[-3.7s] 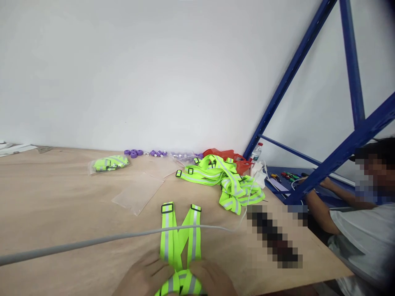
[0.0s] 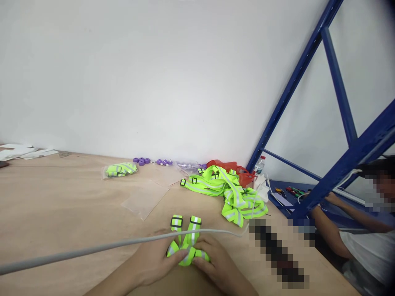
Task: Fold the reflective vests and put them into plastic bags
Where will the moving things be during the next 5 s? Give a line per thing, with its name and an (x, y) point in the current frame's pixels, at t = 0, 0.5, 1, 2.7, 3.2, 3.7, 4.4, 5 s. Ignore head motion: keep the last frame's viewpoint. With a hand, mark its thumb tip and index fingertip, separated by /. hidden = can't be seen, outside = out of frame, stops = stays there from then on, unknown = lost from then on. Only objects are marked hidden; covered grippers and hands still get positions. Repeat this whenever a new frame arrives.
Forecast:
neon yellow reflective strap vest: (186, 247) (187, 240) (187, 239) (189, 242) (190, 242) (189, 243) (185, 240) (184, 242)
left hand: (185, 248)/(182, 245) (183, 215)/(180, 224) (184, 214)/(182, 216) (188, 215)/(184, 224) (189, 215)/(186, 222) (189, 217)/(186, 224) (188, 213)/(183, 224) (186, 207)/(186, 205)
right hand: (191, 259)/(185, 249) (192, 226)/(195, 237) (192, 223)/(201, 232) (192, 230)/(193, 223) (192, 234)/(191, 226) (190, 242)/(191, 228) (184, 244)/(178, 217) (183, 239)/(173, 220)

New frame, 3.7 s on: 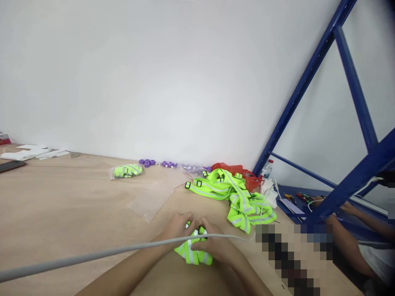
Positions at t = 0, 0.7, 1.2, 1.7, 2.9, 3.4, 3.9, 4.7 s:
neon yellow reflective strap vest: (194, 248) (190, 245) (188, 247) (195, 226) (195, 235) (197, 235) (197, 233) (193, 224)
left hand: (194, 221)/(190, 228) (193, 217)/(188, 228) (191, 211)/(191, 209) (190, 212)/(190, 210) (196, 229)/(201, 219) (196, 231)/(201, 229) (195, 225)/(198, 222) (193, 220)/(196, 212)
right hand: (194, 247)/(196, 233) (188, 249)/(182, 221) (187, 244)/(177, 223) (194, 224)/(192, 214) (195, 228)/(193, 225) (204, 213)/(204, 213) (207, 211)/(208, 216) (202, 214)/(197, 212)

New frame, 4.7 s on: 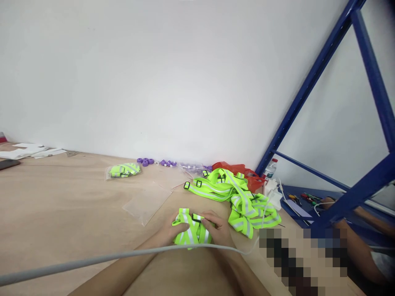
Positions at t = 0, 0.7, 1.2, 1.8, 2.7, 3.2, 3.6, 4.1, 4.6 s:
neon yellow reflective strap vest: (191, 229) (192, 231) (191, 230) (192, 231) (193, 235) (193, 239) (191, 237) (189, 243) (191, 232)
left hand: (191, 225)/(194, 216) (188, 223)/(191, 217) (184, 206)/(187, 212) (186, 208)/(185, 213) (190, 212)/(195, 213) (187, 211)/(194, 214) (186, 212)/(196, 217) (188, 212)/(197, 217) (178, 197)/(186, 200)
right hand: (201, 218)/(196, 216) (204, 223)/(193, 219) (196, 228)/(193, 214) (197, 225)/(194, 218) (196, 224)/(189, 218) (197, 224)/(188, 219) (195, 223)/(188, 220) (187, 242)/(183, 222) (195, 228)/(190, 213)

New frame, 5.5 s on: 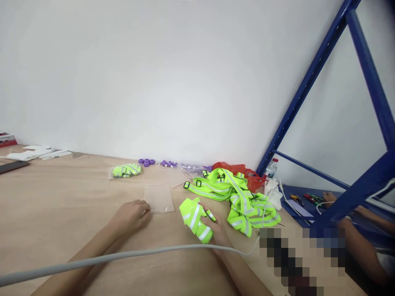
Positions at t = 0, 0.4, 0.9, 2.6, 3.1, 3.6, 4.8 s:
neon yellow reflective strap vest: (196, 220) (195, 221) (196, 219) (182, 243) (187, 229) (191, 221) (193, 225)
clear plastic bag: (160, 205) (166, 207) (163, 226) (170, 205) (154, 211) (152, 214) (154, 215)
right hand: (201, 216)/(197, 203) (200, 217)/(197, 203) (200, 216)/(199, 203) (187, 241)/(184, 223) (193, 226)/(191, 211) (196, 218)/(196, 206) (195, 223)/(193, 210)

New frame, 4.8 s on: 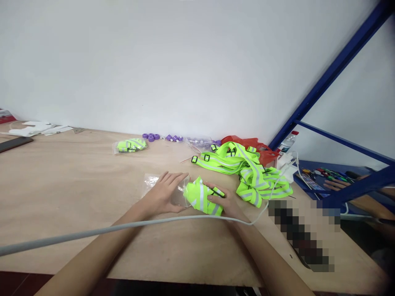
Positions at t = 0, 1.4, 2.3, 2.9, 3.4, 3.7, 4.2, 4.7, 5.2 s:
neon yellow reflective strap vest: (203, 198) (199, 211) (195, 207) (190, 203) (184, 205) (184, 207) (183, 204) (173, 199) (170, 196)
clear plastic bag: (164, 190) (170, 200) (168, 200) (165, 198) (164, 197) (162, 199) (165, 199) (172, 199) (171, 197)
left hand: (187, 207)/(190, 176) (194, 230)/(197, 196) (195, 224)/(195, 191) (193, 221)/(194, 184) (186, 225)/(185, 189) (186, 227)/(189, 193) (188, 225)/(189, 191) (194, 225)/(195, 190) (185, 220)/(190, 191)
right hand: (206, 197)/(202, 184) (202, 209)/(193, 199) (200, 193)/(202, 191) (197, 213)/(192, 188) (193, 213)/(188, 197) (193, 213)/(187, 199) (192, 213)/(187, 192) (186, 210)/(185, 196) (193, 216)/(180, 212)

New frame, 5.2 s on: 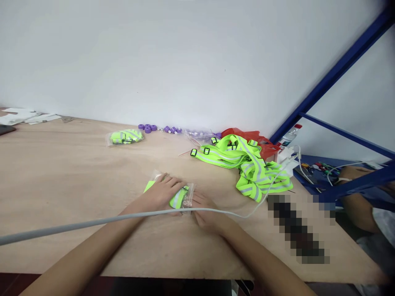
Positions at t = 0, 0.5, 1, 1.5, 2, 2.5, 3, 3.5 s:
left hand: (184, 216)/(189, 186) (192, 225)/(195, 192) (183, 186)/(185, 178) (188, 197)/(187, 182) (192, 202)/(194, 187) (192, 200)/(192, 185) (191, 213)/(195, 190) (192, 210)/(192, 189)
right hand: (192, 211)/(179, 207) (188, 217)/(177, 210) (199, 201)/(191, 193) (195, 201)/(187, 203) (197, 205)/(186, 203) (199, 205)/(185, 202) (202, 201)/(190, 197) (199, 209)/(188, 209)

